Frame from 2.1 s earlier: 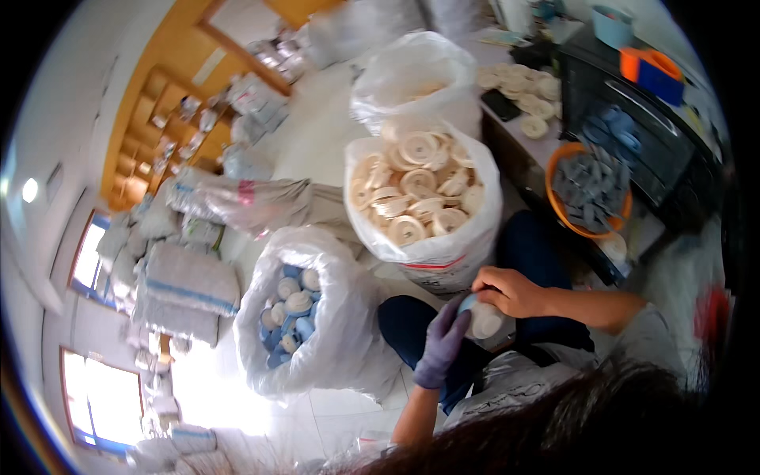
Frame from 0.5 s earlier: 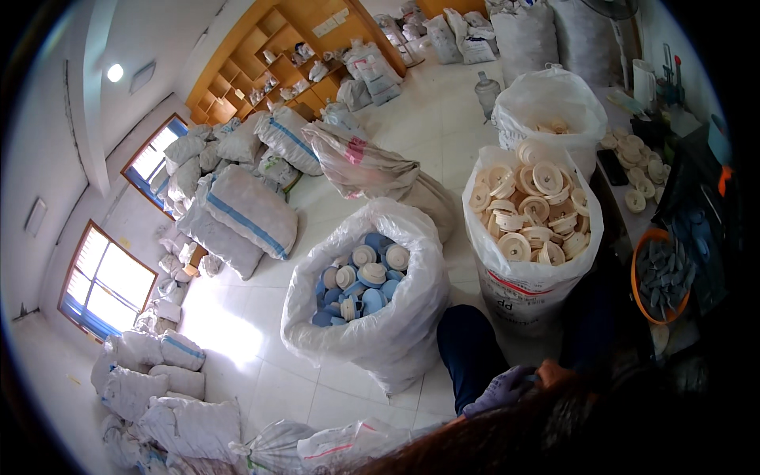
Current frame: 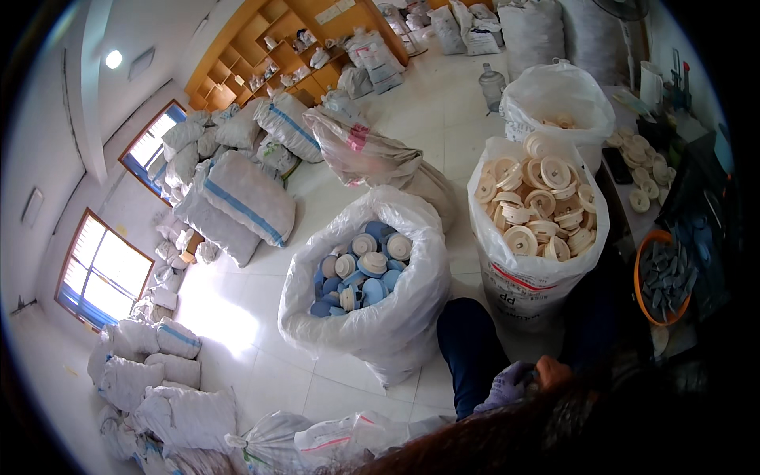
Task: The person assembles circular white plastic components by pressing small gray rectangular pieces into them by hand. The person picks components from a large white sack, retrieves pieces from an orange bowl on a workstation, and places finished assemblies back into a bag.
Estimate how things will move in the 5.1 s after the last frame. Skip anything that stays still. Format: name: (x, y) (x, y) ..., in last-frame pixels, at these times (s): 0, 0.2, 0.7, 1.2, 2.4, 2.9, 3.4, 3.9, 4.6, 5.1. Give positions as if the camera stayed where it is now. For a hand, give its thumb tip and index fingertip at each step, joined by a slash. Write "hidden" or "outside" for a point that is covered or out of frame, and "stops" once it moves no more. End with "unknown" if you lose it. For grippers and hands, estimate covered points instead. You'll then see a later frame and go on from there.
blue and white lid with gray tab: hidden (527, 372) (527, 366) (527, 358) (529, 316) (533, 320) (528, 322) (534, 325) (533, 331) (534, 342)
left hand: (530, 374)/(532, 364) (521, 361)/(520, 352) (525, 378)/(527, 364) (524, 360)/(523, 339) (527, 332)/(513, 305) (516, 328)/(515, 308) (501, 322)/(506, 317) (518, 334)/(518, 318) (529, 340)/(528, 320) (534, 349)/(530, 327)
right hand: (535, 379)/(539, 371) (533, 365)/(535, 356) (530, 380)/(535, 370) (537, 345)/(540, 342) (547, 292)/(537, 299) (552, 298)/(546, 308) (550, 306)/(545, 310) (542, 326)/(539, 302) (554, 321)/(538, 333) (550, 332)/(552, 331)

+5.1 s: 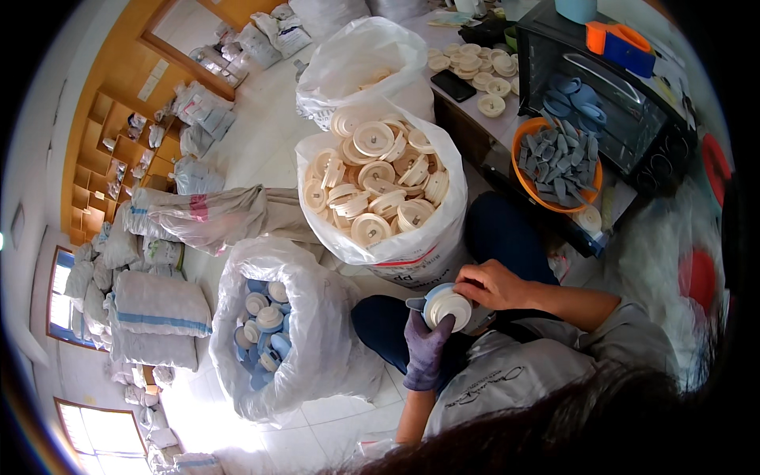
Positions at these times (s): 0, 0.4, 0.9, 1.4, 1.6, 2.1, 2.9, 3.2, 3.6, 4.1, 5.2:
blue and white lid with gray tab: (448, 309) (451, 306) (450, 311) (451, 311) (448, 307) (450, 301) (247, 346) hidden hidden hidden hidden
blue and white lid with gray tab: (256, 304) (256, 304) (256, 304) (256, 304) (256, 304) (256, 304) (256, 304) (256, 304) (261, 303) (287, 292) (435, 310)
left hand: (451, 316)/(437, 296) (447, 314)/(440, 294) (451, 317)/(438, 298) (450, 317)/(439, 299) (440, 312)/(439, 296) (442, 310)/(439, 290) (258, 345)/(232, 351) (246, 336)/(224, 336) (275, 301)/(251, 305) (315, 295)/(270, 282) (412, 300)/(410, 290)
right hand: (458, 291)/(461, 288) (457, 274)/(459, 288) (453, 291)/(458, 287) (452, 284)/(461, 287) (453, 274)/(459, 290) (462, 274)/(458, 282) (495, 238)/(497, 242) (505, 237)/(508, 239) (510, 243)/(512, 242) (424, 298)/(414, 262) (449, 337)/(424, 281)

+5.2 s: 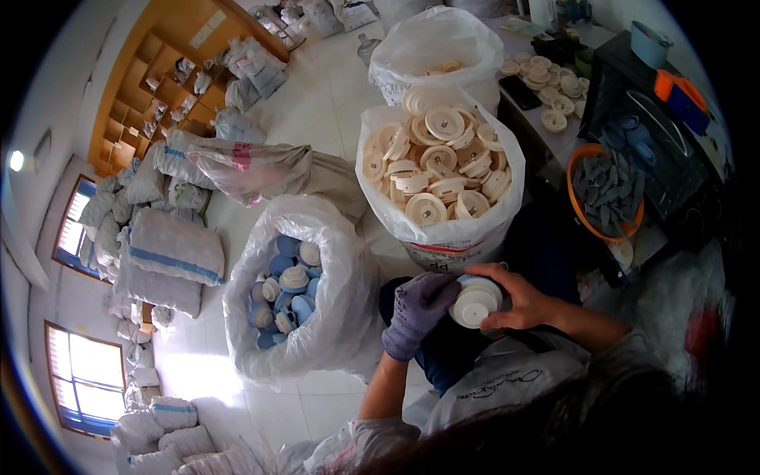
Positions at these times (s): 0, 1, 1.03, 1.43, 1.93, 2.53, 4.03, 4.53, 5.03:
blue and white lid with gray tab: (475, 302) (469, 304) (469, 302) (456, 291) (462, 297) (309, 287) hidden hidden hidden
blue and white lid with gray tab: hidden hidden hidden hidden hidden hidden (272, 289) (262, 269) (272, 270)
left hand: (453, 287)/(452, 277) (443, 283)/(444, 278) (446, 287)/(445, 276) (462, 306)/(439, 268) (464, 311)/(446, 272) (338, 291)/(292, 278) (278, 285)/(266, 285) (274, 281)/(251, 260) (288, 288)/(279, 267)
right hand: (482, 330)/(470, 271) (477, 330)/(466, 273) (477, 327)/(468, 269) (485, 296)/(477, 271) (490, 281)/(477, 271) (485, 282)/(472, 274) (558, 258)/(552, 247) (548, 254)/(541, 244) (544, 251)/(539, 240)

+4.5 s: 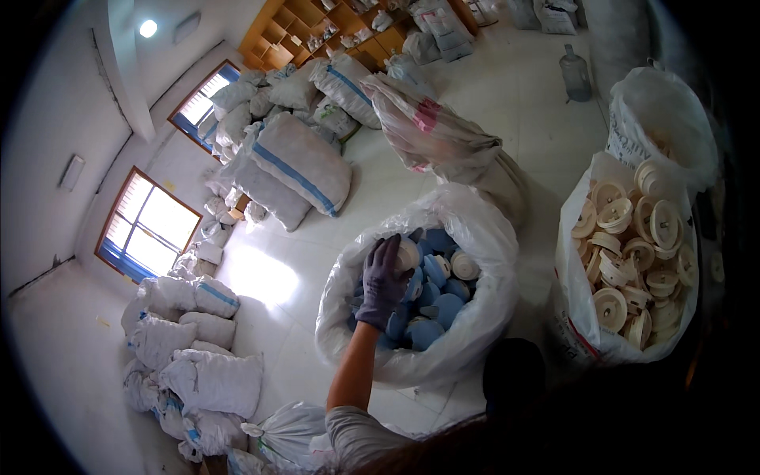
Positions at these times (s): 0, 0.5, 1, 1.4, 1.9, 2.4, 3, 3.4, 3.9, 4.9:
blue and white lid with gray tab: (404, 254) (422, 271) hidden hidden hidden hidden hidden hidden hidden hidden
blue and white lid with gray tab: hidden hidden hidden (426, 319) (417, 286) (421, 288) (412, 282) (441, 304) (440, 306) (436, 310)
left hand: (408, 272)/(397, 239) (426, 297)/(433, 274) (455, 371)/(455, 363) (454, 323)/(445, 306) (414, 295)/(413, 283) (418, 313)/(418, 286) (397, 300)/(396, 287) (472, 325)/(468, 301) (567, 377)/(576, 359) (622, 388)/(626, 366)
right hand: (640, 389)/(643, 376) (640, 385)/(644, 373) (640, 380)/(641, 373) (641, 380)/(642, 372) (639, 382)/(640, 375) (640, 381)/(641, 373) (635, 384)/(637, 375) (627, 391)/(628, 388) unknown

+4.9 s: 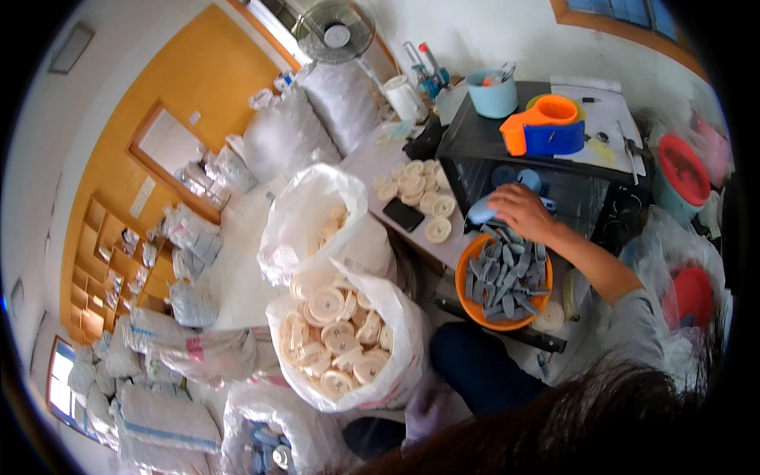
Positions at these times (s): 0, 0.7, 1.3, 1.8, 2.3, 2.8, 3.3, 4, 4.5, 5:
blue round plastic cap: (483, 210) (424, 404) (433, 416) (406, 417) (431, 418) (408, 424) (397, 430) (407, 426) (430, 424) (427, 426)
small gray rectangular piece: hidden hidden hidden (456, 373) (436, 415) (415, 425) (405, 431) (416, 428) (426, 429) (435, 430)
white circular plastic component: hidden hidden hidden (338, 366) (338, 366) (338, 366) (317, 359) (418, 404) (415, 426) (412, 416)
left hand: (426, 389)/(422, 373) (417, 421)/(407, 392) (424, 416)/(423, 399) (403, 424)/(389, 401) (423, 439)/(405, 404) (404, 427)/(391, 411) (392, 431)/(388, 420) (401, 425)/(398, 416) (420, 420)/(419, 409) (418, 421)/(420, 410)
right hand: (501, 217)/(493, 207) (446, 404)/(438, 392) (528, 274)/(515, 267) (482, 367)/(480, 363) (454, 412)/(451, 409) (432, 427)/(427, 423) (329, 355)/(328, 348) (422, 378)/(416, 379) (423, 425)/(413, 408) (427, 424)/(409, 404)

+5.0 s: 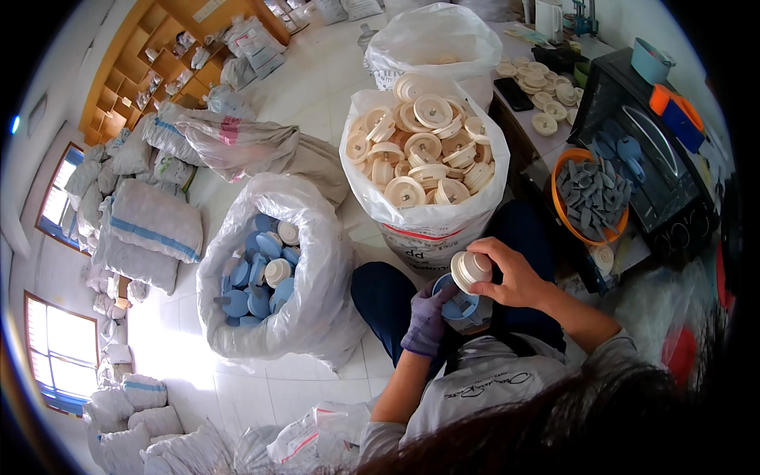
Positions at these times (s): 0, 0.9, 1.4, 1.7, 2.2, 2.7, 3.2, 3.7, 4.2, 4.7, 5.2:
blue round plastic cap: (456, 297) (460, 304) (457, 301) (458, 299) (457, 303) (460, 311) (461, 318) (461, 320) (463, 288) (459, 293) hidden
small gray rectangular piece: (462, 305) (470, 327) (459, 328) (462, 324) (460, 327) (461, 336) (460, 343) (460, 347) hidden hidden hidden
white circular plastic component: (471, 270) (464, 294) (463, 292) (464, 285) (459, 289) (465, 299) (466, 306) (466, 309) (474, 294) (471, 298) hidden
left hand: (454, 286)/(455, 276) (435, 297)/(458, 276) (423, 294)/(454, 274) (425, 288)/(454, 269) (426, 288)/(453, 275) (434, 293)/(462, 287) (456, 309)/(453, 293) (462, 311)/(458, 292) (482, 308)/(459, 281) (484, 305)/(459, 279) (400, 269)/(369, 255)
right hand: (473, 289)/(468, 256) (463, 319)/(454, 284) (472, 312)/(455, 277) (474, 305)/(458, 282) (472, 307)/(457, 293) (469, 329)/(460, 298) (468, 334)/(460, 305) (469, 338)/(461, 307) (476, 275)/(476, 262) (455, 258)/(461, 274) (563, 195)/(562, 185)

